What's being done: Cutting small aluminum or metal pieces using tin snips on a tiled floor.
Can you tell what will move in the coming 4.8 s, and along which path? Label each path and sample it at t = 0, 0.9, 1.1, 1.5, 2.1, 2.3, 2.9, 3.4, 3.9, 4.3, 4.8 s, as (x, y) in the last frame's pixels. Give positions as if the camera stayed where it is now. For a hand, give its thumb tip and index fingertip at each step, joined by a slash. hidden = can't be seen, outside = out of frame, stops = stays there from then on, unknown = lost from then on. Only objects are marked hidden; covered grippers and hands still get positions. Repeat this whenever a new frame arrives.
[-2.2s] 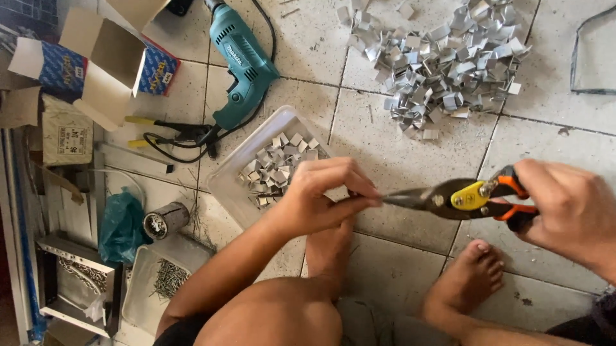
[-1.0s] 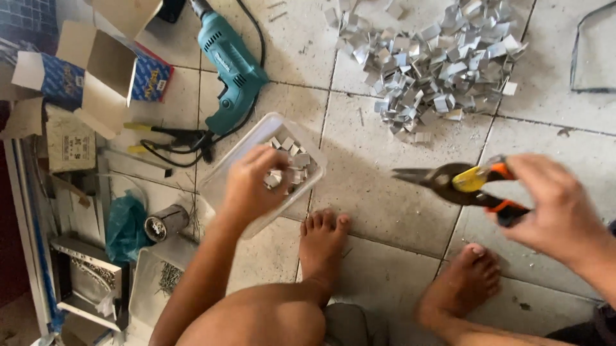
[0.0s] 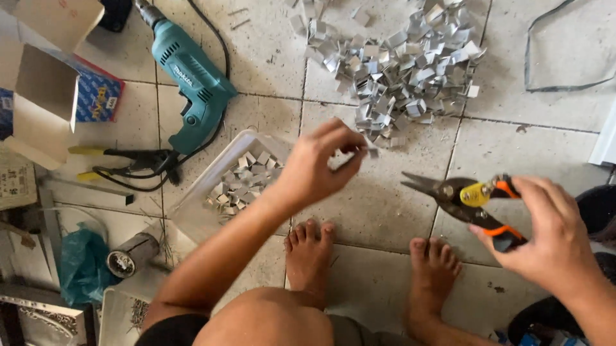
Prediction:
tin snips with orange and black handles: (468, 198) (448, 211) (448, 212) (447, 221) (447, 192) (478, 183) (464, 200) (446, 198) (441, 223) (444, 224) (433, 208)
small aluminum angle piece: (371, 151) (367, 220) (367, 232) (368, 243) (314, 212) hidden hidden hidden hidden hidden hidden
small aluminum angle piece: hidden hidden hidden hidden hidden hidden hidden (368, 187) (374, 232) (371, 251) (352, 227)
left hand: (361, 150)/(365, 144) (364, 218)/(355, 218) (367, 231)/(357, 231) (366, 239)/(356, 241) (311, 215)/(309, 216) (259, 195)/(253, 184) (324, 78)/(330, 66) (366, 191)/(372, 156) (373, 236)/(344, 213) (373, 255)/(346, 229) (349, 225)/(327, 206)
right hand: (480, 229)/(511, 180) (471, 231)/(491, 192) (468, 234)/(493, 196) (463, 243)/(485, 182) (485, 205)/(489, 177) (493, 213)/(509, 179) (491, 236)/(502, 196) (480, 234)/(492, 176) (454, 257)/(481, 200) (469, 239)/(481, 196) (465, 201)/(495, 195)

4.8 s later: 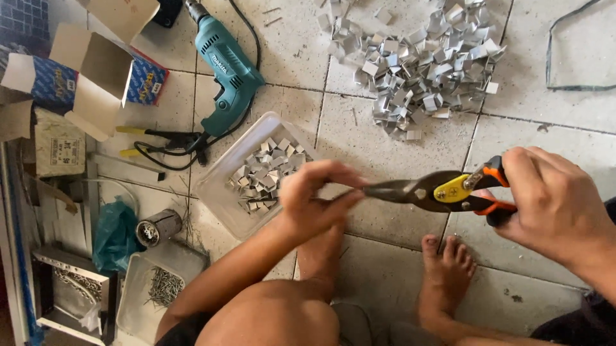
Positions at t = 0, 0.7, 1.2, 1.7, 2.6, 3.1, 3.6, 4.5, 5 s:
tin snips with orange and black handles: (449, 191) (458, 183) (462, 184) (463, 201) (467, 216) (478, 193) (453, 201) stops
small aluminum angle piece: hidden hidden (360, 78) (395, 178) (392, 208) hidden hidden hidden hidden
left hand: (362, 191)/(342, 167) (348, 77)/(339, 77) (351, 79)/(348, 83) (387, 180)/(383, 177) (388, 210)/(385, 206) (300, 175)/(299, 182) (358, 67)/(363, 63) (389, 194)/(370, 189) (381, 198)/(364, 191)
right hand: (481, 185)/(512, 179) (493, 215)/(511, 175) (494, 217)/(517, 176) (489, 234)/(500, 173) (499, 238)/(512, 187) (478, 223)/(502, 184) (477, 232)/(494, 192) (470, 234)/(494, 179) (485, 231)/(492, 173)

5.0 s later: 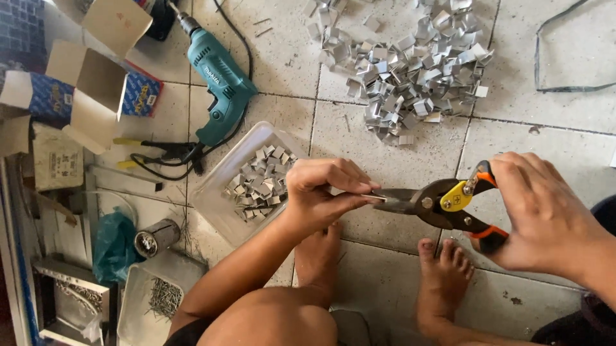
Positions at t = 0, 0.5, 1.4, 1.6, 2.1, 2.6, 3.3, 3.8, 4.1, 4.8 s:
tin snips with orange and black handles: (451, 202) (445, 205) (470, 197) (466, 194) (439, 200) (441, 209) (472, 180) (472, 176) (471, 173) (448, 187)
small aluminum angle piece: hidden hidden hidden (364, 149) (359, 181) (355, 202) (302, 202) hidden hidden hidden
left hand: (375, 204)/(358, 198) (368, 210)/(349, 206) (350, 94)/(351, 94) (365, 152)/(362, 146) (357, 189)/(339, 167) (351, 205)/(334, 178) (302, 215)/(298, 218) (313, 136)/(297, 127) (349, 88)/(349, 94) (362, 181)/(354, 174)
right hand: (484, 234)/(488, 174) (472, 202)/(490, 192) (500, 233)/(519, 189) (496, 228)/(513, 181) (463, 244)/(473, 182) (486, 222)/(494, 195) (499, 213)/(507, 178) (502, 212)/(511, 177) (502, 210)/(514, 168) (480, 222)/(475, 166)

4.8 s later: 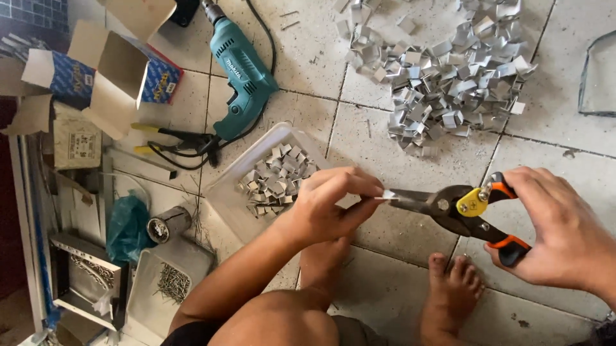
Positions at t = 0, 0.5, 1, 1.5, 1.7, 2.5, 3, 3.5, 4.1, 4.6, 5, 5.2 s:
tin snips with orange and black handles: (467, 208) (465, 228) (471, 218) (492, 212) (492, 213) (480, 213) (471, 218) (463, 227) (461, 222) (457, 212) (471, 220) (476, 219)
small aluminum angle piece: (387, 196) (382, 242) (369, 226) hidden hidden hidden hidden hidden hidden hidden hidden hidden
small aluminum angle piece: hidden hidden hidden hidden hidden (393, 188) (389, 201) (392, 221) (386, 220) hidden hidden hidden
left hand: (380, 201)/(373, 194) (377, 244)/(365, 237) (364, 233)/(349, 227) (348, 147)/(364, 132) (383, 117)/(385, 121) (384, 183)/(386, 172) (388, 207)/(387, 199) (392, 224)/(391, 214) (387, 224)/(387, 210) (289, 189)/(295, 175) (393, 116)/(397, 114) (389, 124)/(390, 119)
right hand: (498, 247)/(499, 189) (489, 247)/(488, 188) (501, 223)/(513, 203) (524, 245)/(538, 210) (521, 249)/(540, 208) (516, 252)/(536, 201) (508, 258)/(521, 201) (474, 269)/(516, 198) (504, 240)/(509, 181) (512, 250)/(511, 200) (524, 265)/(530, 207) (522, 268)/(536, 208)

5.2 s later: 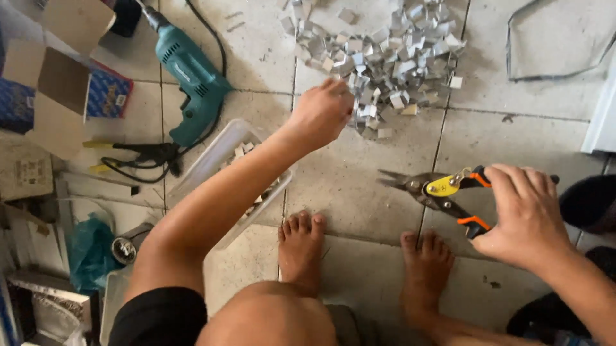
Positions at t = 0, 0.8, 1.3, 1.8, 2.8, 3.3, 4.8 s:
tin snips with orange and black handles: (439, 190) (418, 184) (407, 180) (402, 182) (439, 182) (427, 183) (442, 178)
small aluminum angle piece: hidden (342, 175) (330, 177) (320, 188) hidden hidden hidden
small aluminum angle piece: hidden hidden hidden hidden hidden (330, 164) (250, 186)
left hand: (347, 111)/(348, 106) (332, 167)/(342, 164) (330, 178)/(328, 172) (324, 190)/(321, 183) (349, 100)/(355, 96) (327, 174)/(330, 168) (258, 178)/(256, 167)
right hand: (485, 230)/(487, 171) (453, 218)/(461, 154) (442, 216)/(442, 148) (439, 194)/(441, 157) (475, 218)/(484, 167) (465, 217)/(471, 160) (479, 208)/(489, 175)

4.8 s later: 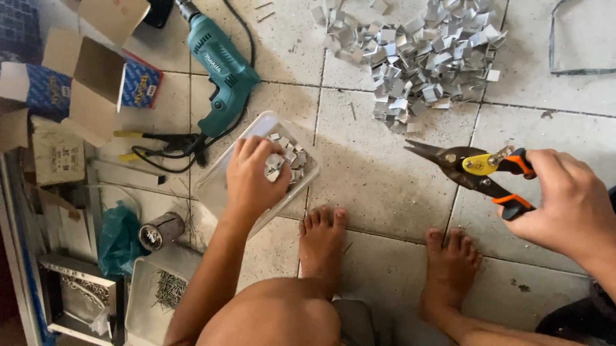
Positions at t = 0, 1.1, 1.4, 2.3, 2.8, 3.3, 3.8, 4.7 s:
tin snips with orange and black handles: (475, 168) (461, 167) (452, 169) (429, 176) (404, 168) (432, 182) (428, 186) (448, 171)
small aluminum angle piece: hidden (377, 133) (364, 139) (349, 164) (336, 167) hidden hidden hidden
left hand: (283, 163)/(281, 153) (376, 139)/(375, 132) (367, 147)/(357, 134) (346, 169)/(334, 158) (332, 170)/(323, 162) (370, 114)/(370, 102) (381, 116)/(387, 111) (382, 163)/(377, 139)
right hand: (514, 201)/(528, 166) (504, 201)/(516, 153) (491, 214)/(506, 150) (443, 195)/(457, 155) (425, 168)/(436, 150) (449, 216)/(458, 180) (449, 222)/(461, 176) (457, 205)/(478, 149)

